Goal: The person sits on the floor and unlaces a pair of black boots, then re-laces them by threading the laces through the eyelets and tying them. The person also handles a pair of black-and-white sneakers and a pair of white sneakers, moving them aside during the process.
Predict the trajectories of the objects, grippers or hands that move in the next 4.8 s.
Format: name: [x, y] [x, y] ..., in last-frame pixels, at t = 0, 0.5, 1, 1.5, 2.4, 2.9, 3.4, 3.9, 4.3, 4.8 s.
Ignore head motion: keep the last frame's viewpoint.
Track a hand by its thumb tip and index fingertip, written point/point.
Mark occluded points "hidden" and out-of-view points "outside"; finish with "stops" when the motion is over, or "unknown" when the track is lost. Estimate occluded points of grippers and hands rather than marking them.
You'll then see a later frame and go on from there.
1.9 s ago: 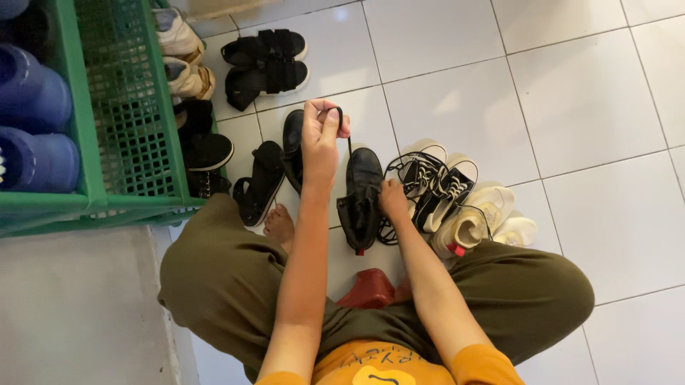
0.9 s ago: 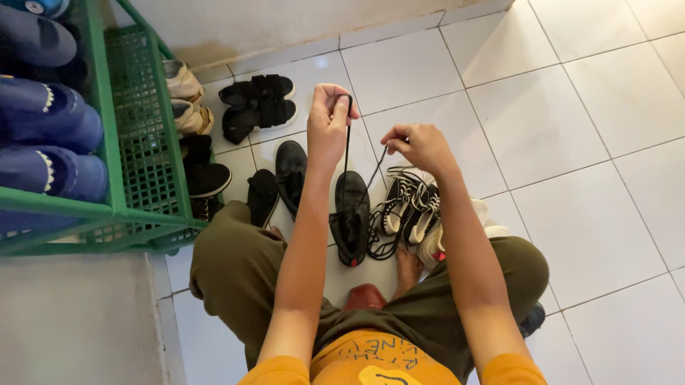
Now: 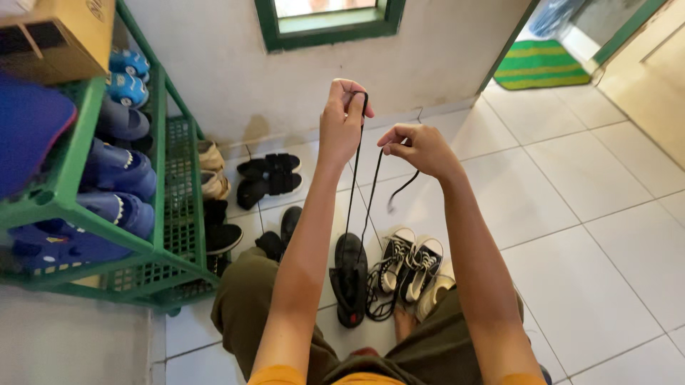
black shoelace: [356, 166] [359, 157] [365, 158] [370, 171] [367, 180] [369, 192] [363, 196] [373, 208] [373, 210] [365, 204]
black boot with red heel tab: [350, 278] [350, 278] [350, 278] [350, 278] [350, 278] [350, 278] [350, 278] [353, 255] stops
left hand: [359, 95]/[360, 95] [360, 85]/[362, 85] [367, 104]/[369, 99] [369, 131]/[369, 128] [362, 154]/[360, 152] [362, 185]/[370, 175] [344, 214]/[345, 218] [344, 222]/[339, 225] stops
right hand: [388, 149]/[383, 145] [388, 122]/[384, 118] [387, 116]/[386, 110] [376, 136]/[379, 132] [371, 164]/[375, 155] [372, 163]/[373, 163] [391, 187]/[398, 185] [364, 234]/[365, 229] [353, 241]/[365, 230] [352, 244]/[363, 232]

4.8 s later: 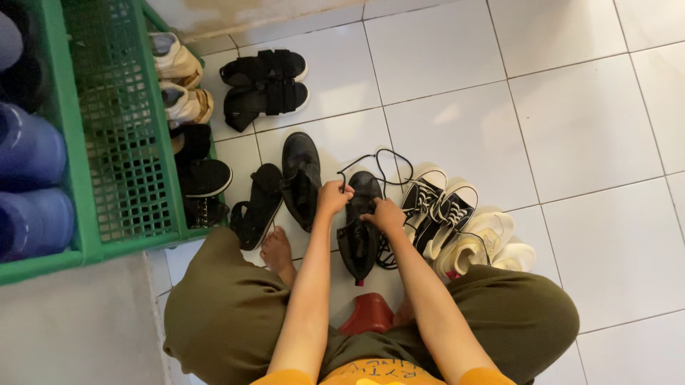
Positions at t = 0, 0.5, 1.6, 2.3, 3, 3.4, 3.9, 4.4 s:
black shoelace: [377, 171] [375, 179] [389, 172] [405, 172] [404, 171] [417, 169] [402, 177] [409, 181]
left hand: [350, 195]/[350, 191] [362, 172]/[365, 172] [397, 176]/[398, 173] [362, 174]/[365, 177] [397, 177]/[394, 173] [366, 184]/[361, 179] [384, 177]/[385, 186] [396, 179]/[393, 182]
right hand: [361, 219]/[374, 204] [375, 178]/[381, 175] [401, 182]/[391, 153] [456, 176]/[456, 178] [418, 178]/[419, 181] [508, 157]/[497, 165] [436, 193]/[449, 171] [424, 188]/[415, 193]

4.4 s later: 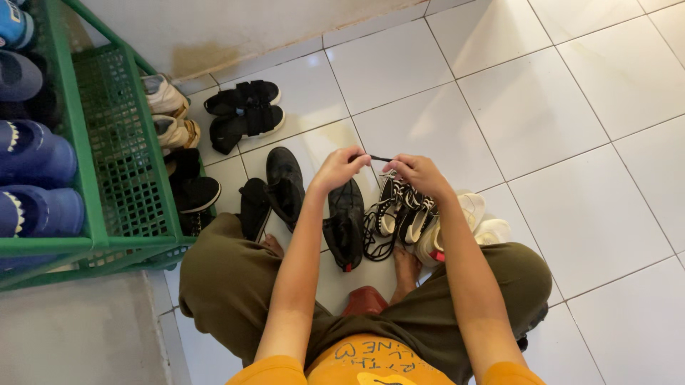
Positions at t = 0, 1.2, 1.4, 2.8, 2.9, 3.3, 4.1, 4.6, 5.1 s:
right hand: [392, 163]/[386, 170] [428, 146]/[433, 147] [439, 141]/[443, 144] [388, 158]/[390, 159] [391, 156]/[393, 156] [397, 153]/[401, 149] [390, 154]/[392, 152] [402, 148]/[403, 152] [396, 159]/[399, 159]

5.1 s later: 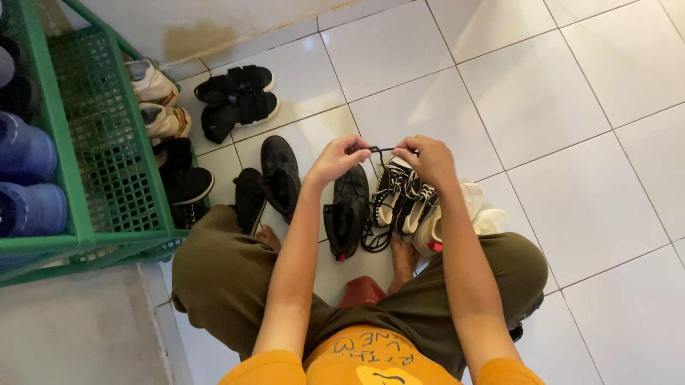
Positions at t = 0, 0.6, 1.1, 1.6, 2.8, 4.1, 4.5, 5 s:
black shoelace: [378, 151] [378, 159] [379, 149] [378, 144] [375, 146] [367, 142] [350, 144] [337, 165]
left hand: [368, 154]/[368, 154] [368, 153]/[370, 155] [363, 144]/[360, 143] [364, 136]/[365, 136] [357, 144]/[363, 146] [359, 143]/[360, 142] [330, 137]/[332, 139] [356, 161]/[369, 176]
right hand: [394, 151]/[398, 151] [385, 174]/[378, 161] [393, 163]/[387, 168] [396, 154]/[394, 155] [425, 139]/[421, 145] [390, 158]/[400, 144] [369, 170]/[361, 177] [368, 169]/[367, 176]

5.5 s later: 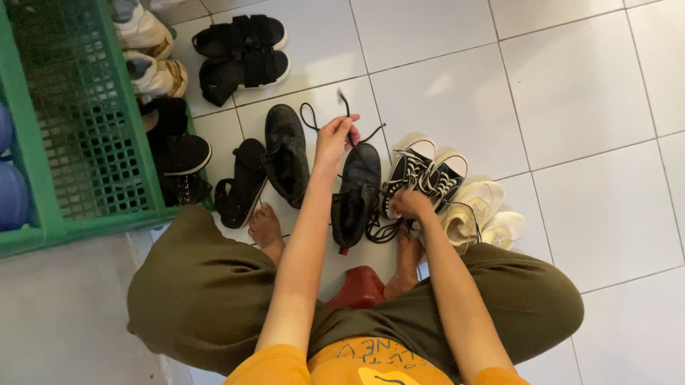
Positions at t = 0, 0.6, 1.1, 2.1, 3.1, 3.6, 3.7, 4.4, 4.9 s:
black shoelace: [352, 137] [353, 142] [344, 141] [335, 159] [331, 161] stops
left hand: [348, 121]/[357, 119] [387, 185]/[388, 187] [374, 178]/[380, 174] [346, 189]/[348, 186] [344, 183]/[344, 182] stops
right hand: [390, 204]/[393, 206] [406, 136]/[396, 130] [408, 151]/[409, 152] [366, 181]/[367, 178] [350, 180]/[353, 178] stops

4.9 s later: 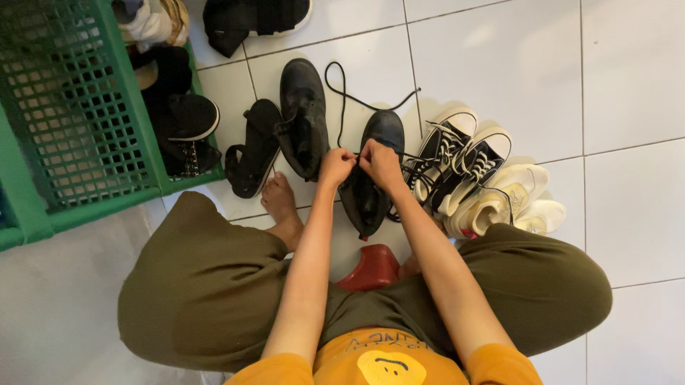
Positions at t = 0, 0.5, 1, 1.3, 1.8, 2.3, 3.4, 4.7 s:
black shoelace: [341, 136] [341, 133] [342, 133] [341, 133] [342, 132] [343, 131] [340, 126] [341, 121]
right hand: [362, 159]/[367, 154] [363, 160]/[369, 155] [366, 163]/[373, 157] [366, 163]/[373, 158] [364, 171]/[372, 157] [369, 167]/[372, 156] [375, 185]/[387, 156] [389, 184]/[397, 157]

